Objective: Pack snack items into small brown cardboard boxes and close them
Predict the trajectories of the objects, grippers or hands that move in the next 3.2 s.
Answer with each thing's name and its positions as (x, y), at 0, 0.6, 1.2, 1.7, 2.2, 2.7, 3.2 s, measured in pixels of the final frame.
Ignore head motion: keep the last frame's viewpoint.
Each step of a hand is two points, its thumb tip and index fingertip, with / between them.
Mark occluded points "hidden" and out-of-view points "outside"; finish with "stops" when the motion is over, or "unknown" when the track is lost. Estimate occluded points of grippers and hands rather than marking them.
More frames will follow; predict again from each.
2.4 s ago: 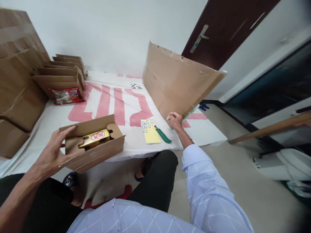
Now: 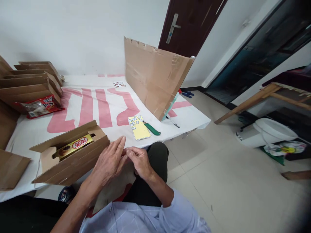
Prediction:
left hand: (125, 155)/(127, 137) (123, 171)/(128, 161) (123, 159)/(124, 145) (138, 164)/(140, 143) (132, 145)/(132, 134) (38, 163)/(43, 154) (67, 161)/(66, 144)
right hand: (128, 147)/(124, 153) (151, 118)/(149, 120) (140, 121)/(140, 125) (124, 159)/(110, 155) (121, 159)/(121, 167) (152, 111)/(151, 117) (153, 111)/(152, 113)

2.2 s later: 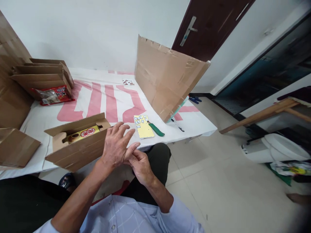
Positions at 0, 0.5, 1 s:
left hand: (138, 143)/(138, 132) (50, 147)/(55, 140) (75, 150)/(75, 134)
right hand: (127, 154)/(125, 162) (158, 112)/(157, 118) (159, 112)/(158, 114)

